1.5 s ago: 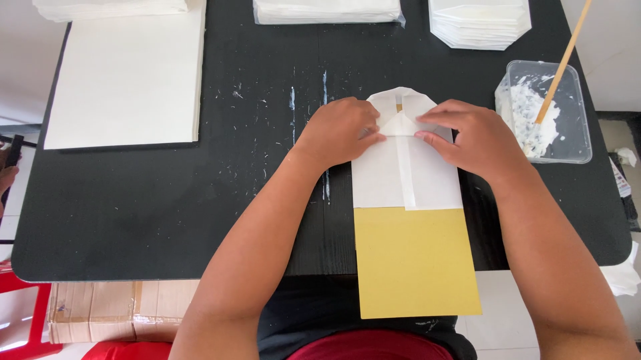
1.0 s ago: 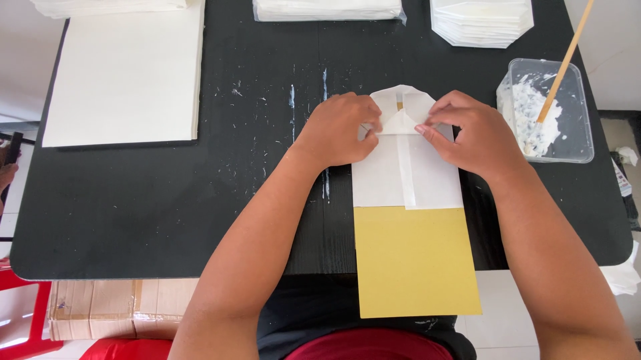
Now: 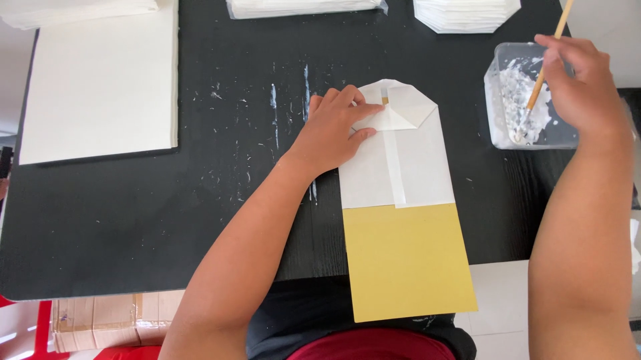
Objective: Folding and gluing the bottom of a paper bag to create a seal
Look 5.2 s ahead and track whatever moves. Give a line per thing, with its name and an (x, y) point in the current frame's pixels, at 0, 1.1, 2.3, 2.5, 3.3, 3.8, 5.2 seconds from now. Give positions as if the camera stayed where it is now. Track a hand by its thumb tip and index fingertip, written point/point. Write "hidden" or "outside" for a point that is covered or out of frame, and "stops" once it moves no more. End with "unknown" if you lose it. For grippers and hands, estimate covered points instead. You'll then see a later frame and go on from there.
white paper bag with yellow card insert: (399, 198) (401, 199) (400, 199) (401, 201) (399, 206) (398, 206) (400, 213)
wooden glue brush: (551, 52) (620, 62) (622, 62) (617, 62) (608, 61) (625, 63) (505, 75)
left hand: (371, 129)/(381, 110) (369, 131)/(384, 105) (370, 132)/(383, 105) (371, 133)/(383, 104) (374, 137)/(387, 110) (373, 138)/(388, 109) (424, 171)/(410, 115)
right hand: (551, 49)/(536, 39) (627, 36)/(630, 41) outside outside (629, 26)/(623, 32) outside/(639, 60) (523, 59)/(529, 47)

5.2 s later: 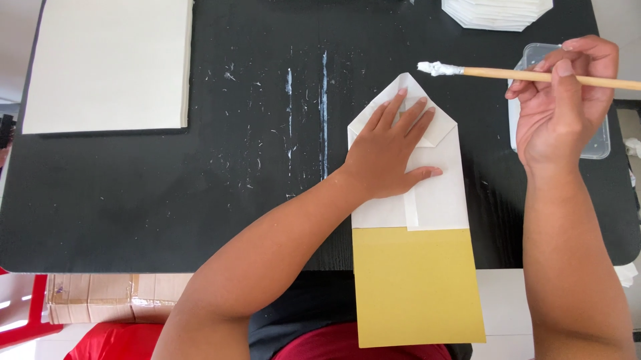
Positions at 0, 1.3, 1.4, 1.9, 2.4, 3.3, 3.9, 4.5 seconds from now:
white paper bag with yellow card insert: (412, 212) (420, 221) stops
wooden glue brush: (541, 77) (504, 88) (499, 90) (493, 87) (504, 81) (531, 74) stops
left hand: (440, 171)/(430, 112) (449, 174)/(437, 116) (448, 177)/(436, 117) (448, 177)/(436, 117) (448, 176)/(437, 117) (447, 175)/(440, 117) (418, 144)/(407, 132) (428, 159)/(418, 126)
right hand: (561, 62)/(568, 49) (483, 84)/(515, 64) (473, 86)/(504, 68) (468, 81)/(496, 67) (494, 67)/(523, 59) (491, 67)/(521, 61) (507, 69)/(538, 60) (494, 69)/(521, 60)

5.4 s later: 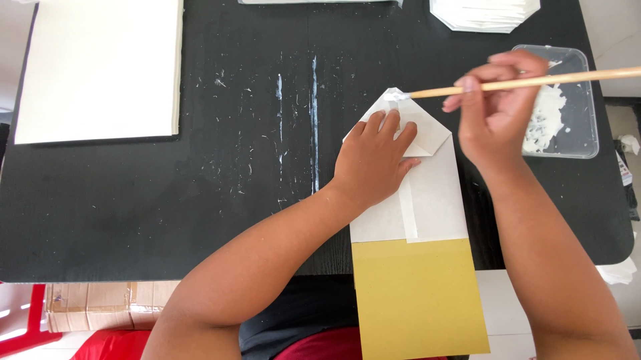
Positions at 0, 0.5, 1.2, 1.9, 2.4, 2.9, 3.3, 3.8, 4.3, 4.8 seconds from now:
wooden glue brush: (521, 83) (521, 90) (520, 108) (524, 109) (532, 112) (529, 111) (531, 107) (520, 107) (622, 89) (596, 72)
right hand: (476, 74)/(498, 64) (469, 84)/(500, 61) (457, 101)/(478, 79) (468, 101)/(493, 79) (476, 106)/(493, 82) (468, 105)/(488, 79) (468, 101)/(494, 80) (461, 99)/(477, 83) (632, 59)/(621, 46) (611, 52)/(628, 50)

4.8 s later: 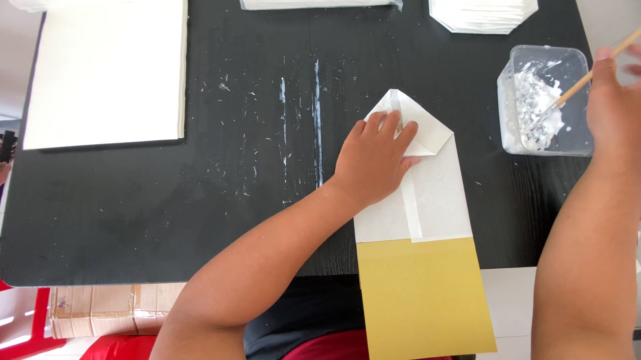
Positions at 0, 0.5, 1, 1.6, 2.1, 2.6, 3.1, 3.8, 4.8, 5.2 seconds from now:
white paper bag with yellow card insert: (413, 223) (411, 226) (411, 249) (411, 246) (413, 255) (413, 259) (411, 260) (415, 259) (418, 253) (421, 253)
wooden glue brush: (593, 73) (577, 52) stops
left hand: (418, 159)/(408, 126) (395, 143)/(385, 96) (390, 169)/(379, 109) (396, 154)/(392, 102) (382, 163)/(411, 125) (375, 166)/(405, 151) (375, 171)/(397, 172) (392, 158)/(389, 129) (396, 133)/(401, 109) (398, 160)/(411, 111)
right hand: (608, 53)/(624, 50) (410, 142)/(427, 83) (408, 169)/(418, 113) (404, 161)/(424, 85) (407, 163)/(407, 101) (411, 165)/(407, 118) (415, 169)/(411, 143) (405, 168)/(418, 123) (434, 131)/(430, 102) (425, 143)/(428, 99)

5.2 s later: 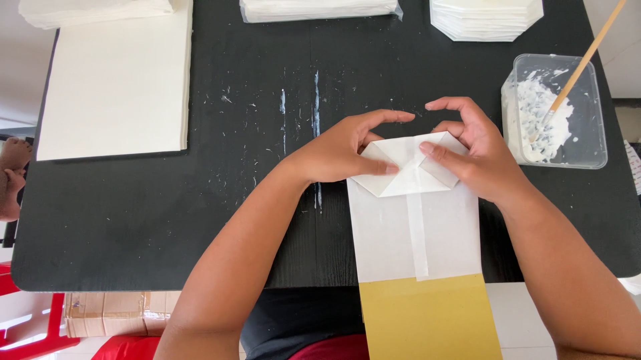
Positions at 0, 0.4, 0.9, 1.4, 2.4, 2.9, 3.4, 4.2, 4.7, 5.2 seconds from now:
white paper bag with yellow card insert: (420, 265) (420, 264) (418, 265) (413, 250) (400, 190) (393, 215) (406, 213) (398, 218) (393, 220) (388, 209)
left hand: (396, 171)/(410, 121) (413, 160)/(419, 131) (414, 164)/(415, 137) (405, 145)/(405, 127) (375, 68)/(372, 61) (374, 96)/(370, 87) (386, 88)/(381, 97) (370, 87)/(375, 91) (365, 89)/(372, 94) (357, 71)/(347, 112)
right hand: (425, 153)/(429, 109) (428, 139)/(430, 110) (422, 155)/(428, 105) (435, 128)/(444, 96) (442, 86)/(476, 21) (390, 110)/(419, 49) (414, 84)/(423, 51) (405, 104)/(423, 60) (431, 86)/(424, 61) (397, 134)/(395, 114)

